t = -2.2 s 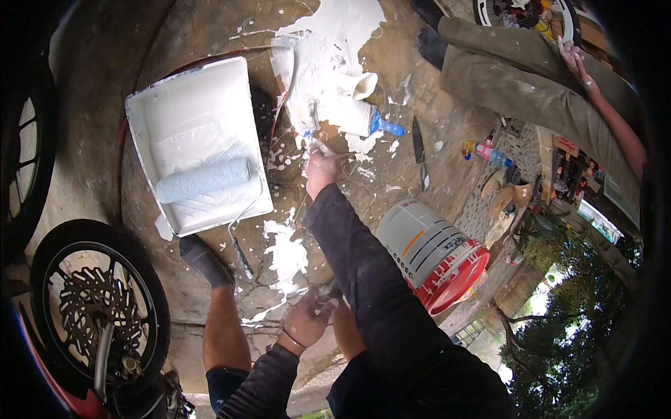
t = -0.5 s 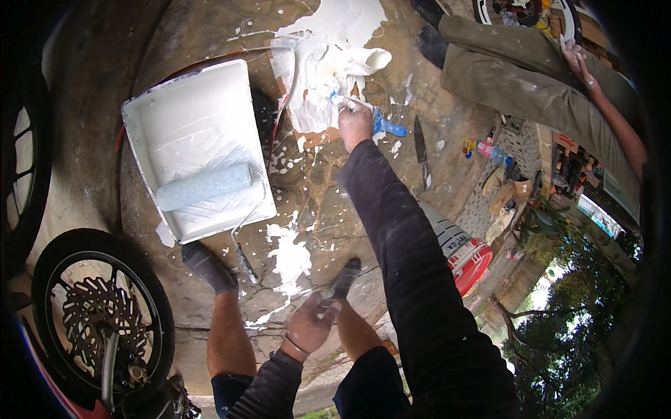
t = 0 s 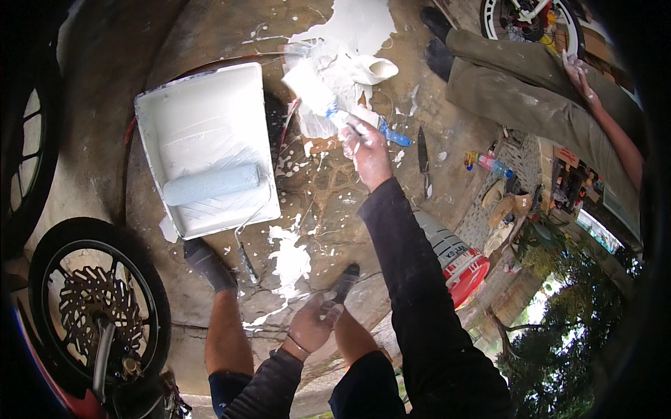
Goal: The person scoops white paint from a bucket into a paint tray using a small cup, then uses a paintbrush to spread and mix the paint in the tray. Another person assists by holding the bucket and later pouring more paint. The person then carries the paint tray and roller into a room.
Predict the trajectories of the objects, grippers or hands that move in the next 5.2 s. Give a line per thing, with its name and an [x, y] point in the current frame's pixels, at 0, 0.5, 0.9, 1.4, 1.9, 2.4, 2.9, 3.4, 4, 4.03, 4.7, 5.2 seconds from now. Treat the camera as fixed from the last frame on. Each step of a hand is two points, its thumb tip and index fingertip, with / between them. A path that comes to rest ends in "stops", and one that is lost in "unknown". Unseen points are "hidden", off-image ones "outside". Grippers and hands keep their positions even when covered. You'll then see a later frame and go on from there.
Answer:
paint-covered paintbrush with blue handle: [327, 106] [283, 118] [314, 119] [290, 145] [359, 119] [342, 97] [350, 74] [341, 89] [271, 114] [269, 114] [297, 123] [278, 135]
right hand: [343, 132]/[339, 121] [313, 141]/[298, 124] [339, 142]/[329, 125] [305, 153]/[307, 148] [370, 133]/[370, 131] [351, 105]/[347, 112] [363, 80]/[364, 79] [356, 93]/[356, 86] [309, 136]/[296, 119] [306, 137]/[293, 120] [323, 143]/[314, 125] [297, 143]/[300, 141]

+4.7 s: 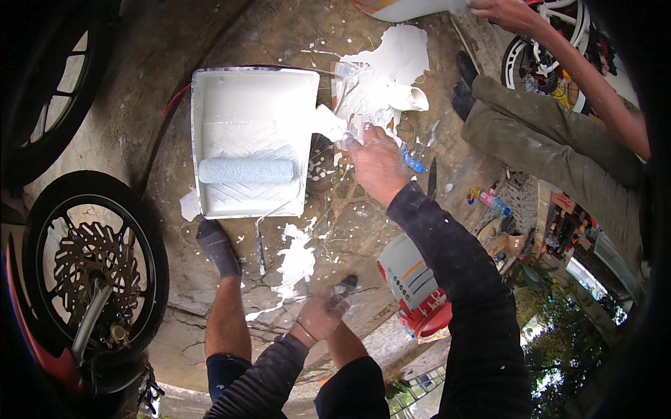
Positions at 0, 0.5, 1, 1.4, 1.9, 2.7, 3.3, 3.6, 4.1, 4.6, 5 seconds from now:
paint-covered paintbrush with blue handle: [342, 132] [321, 139] [338, 140] [339, 129] [303, 106] [396, 156] [358, 182] [344, 237] [337, 324] [400, 259] [419, 230]
left hand: [348, 303]/[336, 297] [346, 303]/[335, 295] [347, 302]/[334, 298] [346, 304]/[333, 297] [342, 301]/[333, 293] [345, 306]/[337, 297] [316, 305]/[310, 295] [297, 305]/[295, 295] [175, 335]/[165, 316] [228, 301]/[217, 283] [325, 42]/[303, 28]
right hand: [361, 154]/[355, 137] [337, 150]/[338, 148] [356, 148]/[350, 152] [360, 151]/[361, 135] [299, 87]/[303, 84] [388, 167]/[399, 154] [361, 198]/[361, 194] [353, 256]/[353, 252] [351, 341]/[350, 335] [411, 275]/[406, 272] [425, 251]/[423, 246]

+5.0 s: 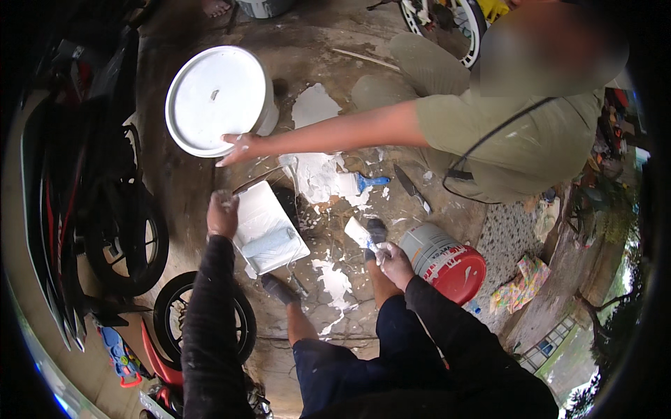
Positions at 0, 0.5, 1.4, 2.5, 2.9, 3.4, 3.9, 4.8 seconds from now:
paint-covered paintbrush with blue handle: [368, 242] [325, 276] [334, 188] [338, 114] [305, 152] [296, 187] [285, 206] [324, 100]
left hand: [236, 198]/[227, 196] [255, 265]/[249, 264] [208, 120]/[197, 121] [212, 117]/[195, 116] stops
right hand: [378, 255]/[378, 251] [332, 283]/[334, 277] [343, 199]/[345, 193] [340, 123]/[341, 121] [310, 153]/[312, 150] [309, 186]/[306, 185] [296, 217]/[292, 208] [331, 111]/[328, 105]

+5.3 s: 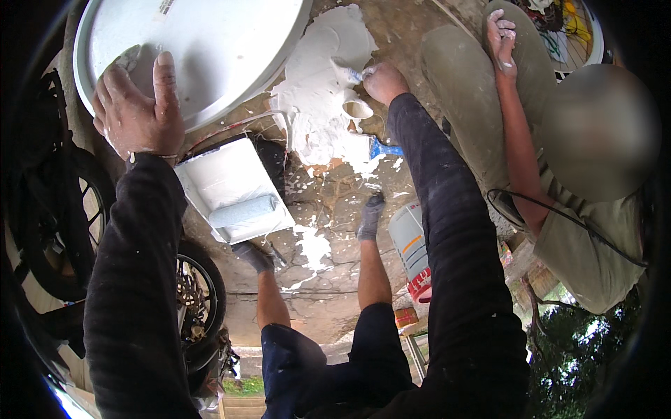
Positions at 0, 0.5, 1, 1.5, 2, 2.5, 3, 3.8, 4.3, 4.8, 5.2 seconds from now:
paint-covered paintbrush with blue handle: [354, 75] [311, 124] [280, 186] [336, 107] [345, 81] [358, 90] [355, 84] [270, 185] [342, 96] [340, 40] [364, 44]
right hand: [369, 77]/[368, 75] [335, 124]/[328, 119] [290, 202]/[288, 190] [341, 134]/[343, 119] [359, 82]/[363, 82] [378, 91]/[369, 90] [378, 83]/[368, 84] [282, 198]/[275, 183] [352, 110]/[351, 98] [341, 43]/[344, 41] [368, 50]/[371, 49]

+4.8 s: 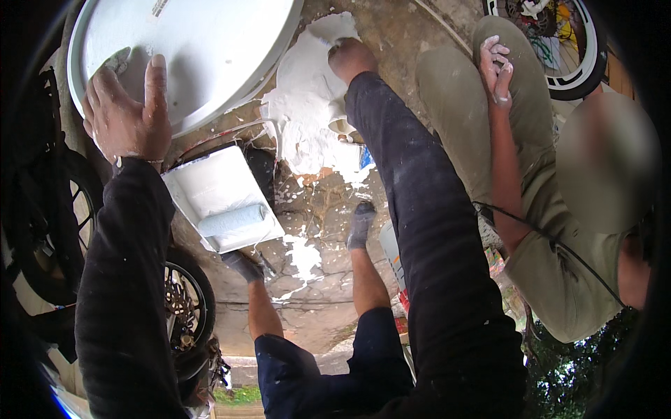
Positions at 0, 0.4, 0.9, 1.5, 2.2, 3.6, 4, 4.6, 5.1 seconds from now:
paint-covered paintbrush with blue handle: [333, 47] [358, 51] [307, 98] [257, 189] [335, 64] [307, 170] [346, 84] [301, 118] [293, 168]
right hand: [335, 50]/[337, 48] [361, 58]/[364, 56] [321, 98]/[325, 94] [269, 205]/[265, 192] [340, 74]/[342, 77] [316, 187]/[314, 168] [350, 92]/[357, 92] [311, 120]/[316, 114] [306, 168]/[306, 160]

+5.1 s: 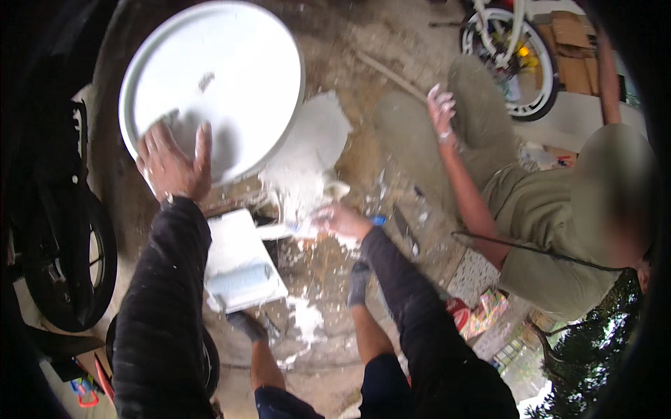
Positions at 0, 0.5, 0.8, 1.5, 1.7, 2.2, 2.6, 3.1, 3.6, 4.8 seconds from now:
paint-covered paintbrush with blue handle: [290, 227] [261, 245] [299, 248] [290, 334] [284, 346] [362, 390] outside outside outside [233, 373]
left hand: [193, 131]/[158, 120] [204, 275]/[176, 253] [238, 389]/[225, 383] [233, 412]/[226, 410] outside/[212, 417] outside outside outside outside [243, 382]/[248, 381]
right hand: [301, 227]/[300, 221] [271, 260]/[272, 257] [308, 258]/[308, 249] [308, 339]/[304, 332] [304, 350]/[299, 343] [384, 396]/[370, 389] outside outside outside [339, 203]/[339, 192]

